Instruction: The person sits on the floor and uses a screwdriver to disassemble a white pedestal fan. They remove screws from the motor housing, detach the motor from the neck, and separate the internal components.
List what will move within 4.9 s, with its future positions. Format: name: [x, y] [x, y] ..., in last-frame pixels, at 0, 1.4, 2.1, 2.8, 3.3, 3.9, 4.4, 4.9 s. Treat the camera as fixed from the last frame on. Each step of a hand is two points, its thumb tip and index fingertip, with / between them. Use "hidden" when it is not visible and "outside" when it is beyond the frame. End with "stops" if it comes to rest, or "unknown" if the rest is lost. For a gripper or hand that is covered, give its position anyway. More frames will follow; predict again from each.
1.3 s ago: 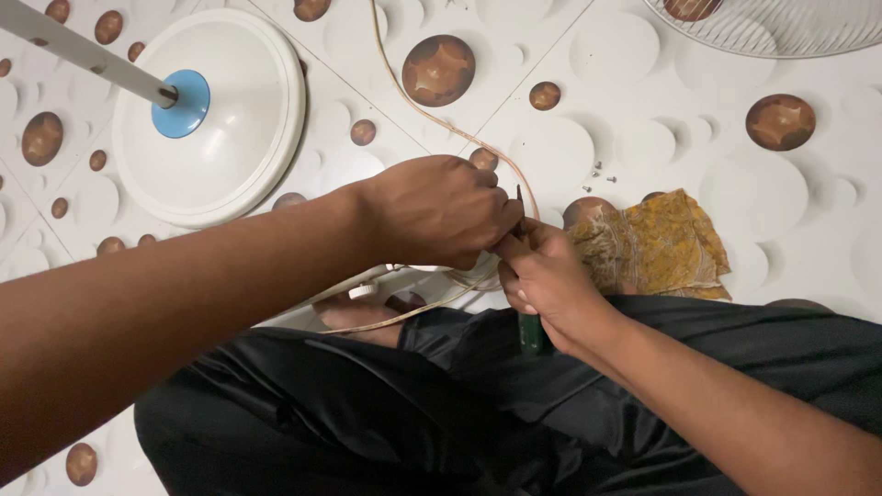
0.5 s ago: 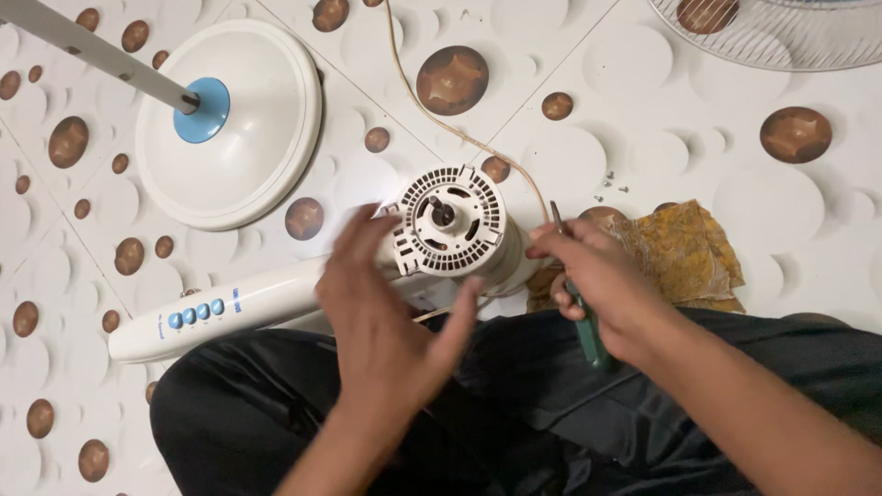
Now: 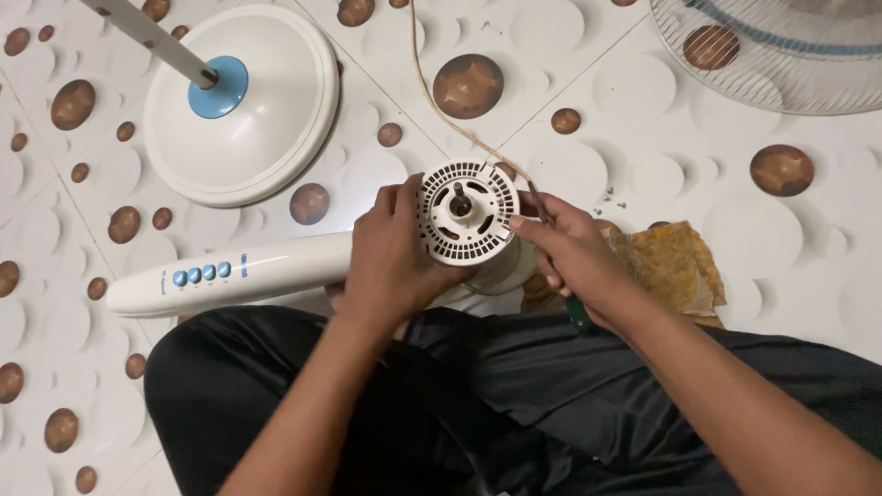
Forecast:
green-handled screwdriver with orange collar: [557, 259] [512, 283] [548, 265] [557, 264] [557, 263] [549, 275] [663, 224] [587, 243]
white fan motor housing with neck and blue buttons: [393, 248] [365, 179] [371, 171] [375, 179] [370, 183] [366, 192] stops
left hand: [481, 269]/[421, 172] [442, 294]/[413, 202] [422, 260]/[432, 213] [429, 273]/[428, 218] [396, 251]/[402, 237] [397, 246]/[366, 235] [399, 251]/[375, 213] [391, 246]/[379, 219]
right hand: [514, 220]/[504, 203] [468, 283]/[456, 241] [500, 269]/[489, 233] [509, 272]/[493, 237] [515, 269]/[494, 239] [505, 283]/[480, 251] [677, 118]/[609, 125] [544, 210]/[516, 207]

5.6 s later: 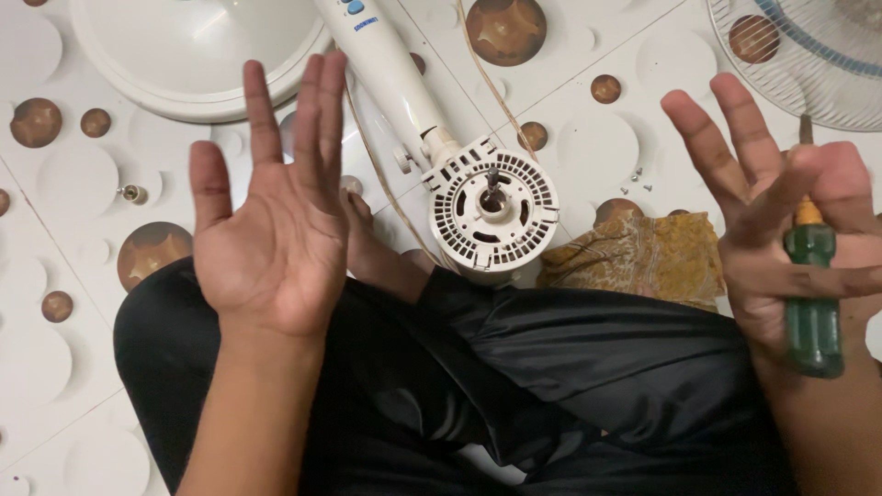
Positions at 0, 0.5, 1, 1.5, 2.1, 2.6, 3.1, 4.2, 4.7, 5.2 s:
green-handled screwdriver with orange collar: [809, 245] [687, 250] [603, 206] [599, 237] [614, 277] hidden hidden [640, 211] [646, 216] [629, 213]
white fan motor housing with neck and blue buttons: [444, 149] [444, 149] [455, 145] [455, 153] [465, 182] [502, 182] [546, 174] [514, 153] [510, 152] [487, 142]
left hand: [201, 138]/[252, 55] [287, 96]/[371, 56] [429, 161]/[416, 167] [444, 177]/[426, 175] [446, 195]/[431, 201] [454, 214]/[458, 197] [463, 213]/[516, 180] [490, 190]/[488, 183] [481, 184]/[477, 187] [471, 188]/[453, 188]
right hand: [829, 166]/[733, 114] [667, 175]/[596, 151] [547, 196]/[550, 180] [546, 240]/[563, 216] [564, 293]/[592, 252] [591, 300]/[578, 249] [627, 264]/[604, 237] [601, 264]/[583, 221] [605, 270]/[601, 224] [590, 265]/[599, 226]

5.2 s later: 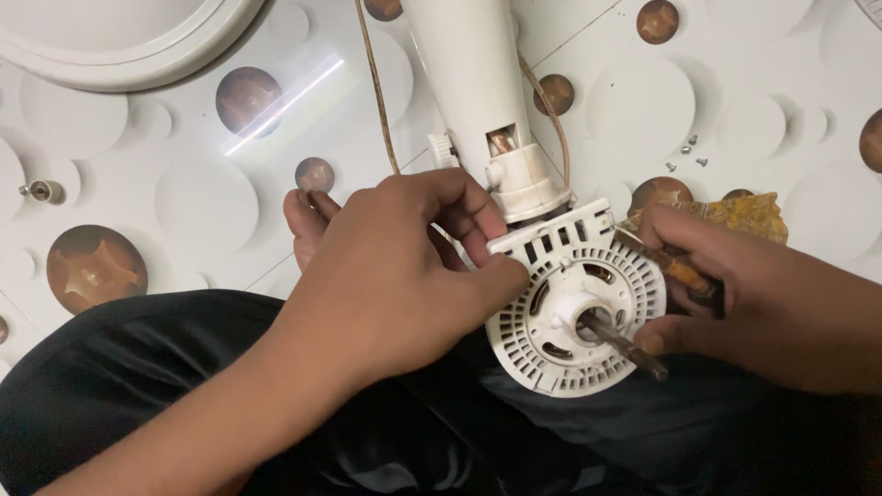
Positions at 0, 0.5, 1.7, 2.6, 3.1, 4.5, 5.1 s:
green-handled screwdriver with orange collar: [696, 282] [761, 271] [676, 299] [822, 348] [613, 375] [577, 356] [612, 344]
white fan motor housing with neck and blue buttons: [520, 175] [506, 160] [468, 185] [460, 195] [463, 197] [469, 196] [484, 186]
left hand: [513, 283]/[481, 266] [493, 264]/[476, 245] [480, 278]/[454, 261] [440, 268]/[448, 230] [433, 272]/[438, 241] [450, 250]/[458, 217] [480, 258]/[477, 238]
right hand: [641, 345]/[651, 286] [668, 297]/[669, 215] [617, 308]/[603, 211] [770, 407]/[826, 317] [609, 413]/[615, 342] [569, 379]/[571, 332] [604, 380]/[608, 331]

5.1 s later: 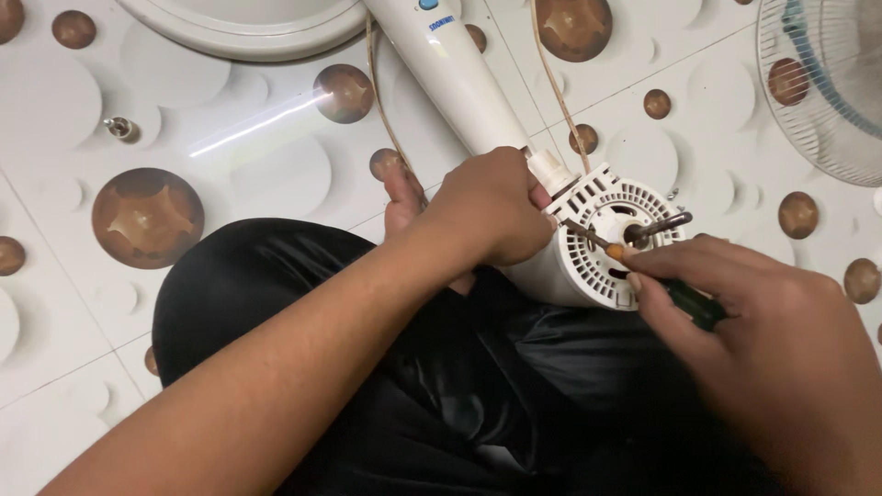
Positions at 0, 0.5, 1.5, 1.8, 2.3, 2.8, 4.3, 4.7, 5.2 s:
green-handled screwdriver with orange collar: [642, 267] [658, 245] [642, 250] [646, 250] [647, 246] [643, 246] [643, 246] [633, 254] [629, 253]
left hand: [539, 223]/[533, 213] [568, 203]/[554, 198] [558, 198]/[560, 225] [558, 201]/[564, 227] [560, 201]/[566, 237] [557, 204]/[571, 159] [554, 201]/[566, 170] [540, 208]/[533, 211] [550, 208]/[551, 226]
right hand: [638, 289]/[637, 262] [659, 264]/[666, 245] [640, 272]/[635, 242] [648, 267]/[649, 244] [649, 265]/[650, 238] [643, 264]/[648, 240] [647, 263]/[647, 235] [628, 266]/[630, 239] [631, 272]/[624, 243]

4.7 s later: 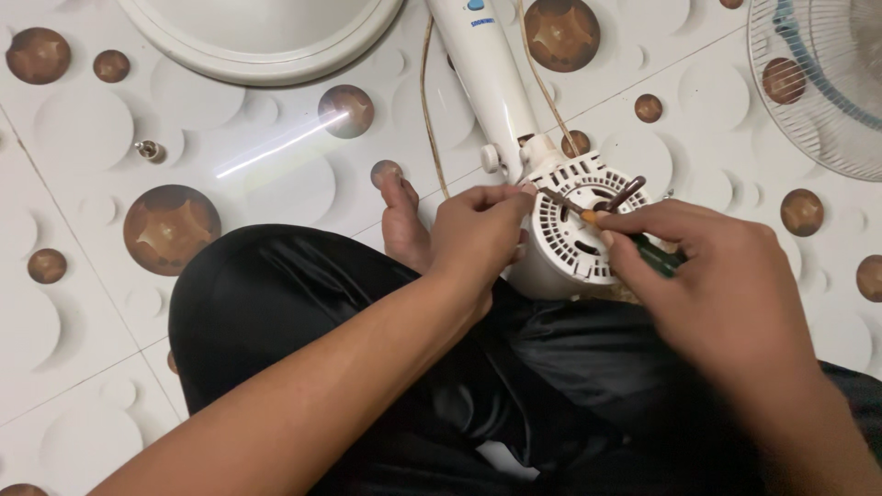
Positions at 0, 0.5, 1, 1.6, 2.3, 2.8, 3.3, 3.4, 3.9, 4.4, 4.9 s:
left hand: [529, 199]/[525, 204] [539, 198]/[543, 217] [534, 191]/[536, 215] [542, 181]/[530, 223] [533, 185]/[517, 164] [538, 189]/[548, 175] stops
right hand: [608, 241]/[609, 217] [612, 247]/[605, 222] [607, 244]/[604, 220] [616, 247]/[612, 222] [616, 246]/[607, 223] [620, 245]/[621, 223] [616, 242]/[618, 221] [620, 242]/[623, 220] [624, 237]/[624, 220] [625, 242]/[627, 222] [630, 241]/[636, 224]

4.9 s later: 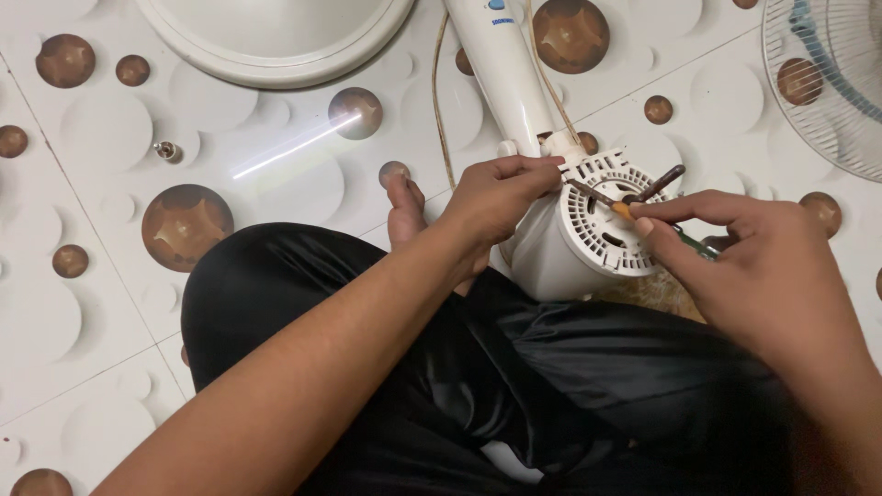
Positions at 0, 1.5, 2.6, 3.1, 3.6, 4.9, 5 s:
green-handled screwdriver with orange collar: [641, 220] [640, 227] [758, 126] [534, 302] [516, 251] [528, 202] [522, 206]
left hand: [555, 178]/[562, 171] [552, 172]/[561, 182] [556, 170]/[558, 181] [535, 169]/[554, 173] [540, 226]/[521, 234] [529, 204]/[531, 206] [530, 202]/[534, 198]
right hand: [645, 233]/[650, 217] [641, 236]/[641, 220] [794, 133]/[759, 148] [534, 293]/[530, 287] [500, 260]/[507, 246] [619, 199]/[627, 157] [620, 199]/[625, 159]

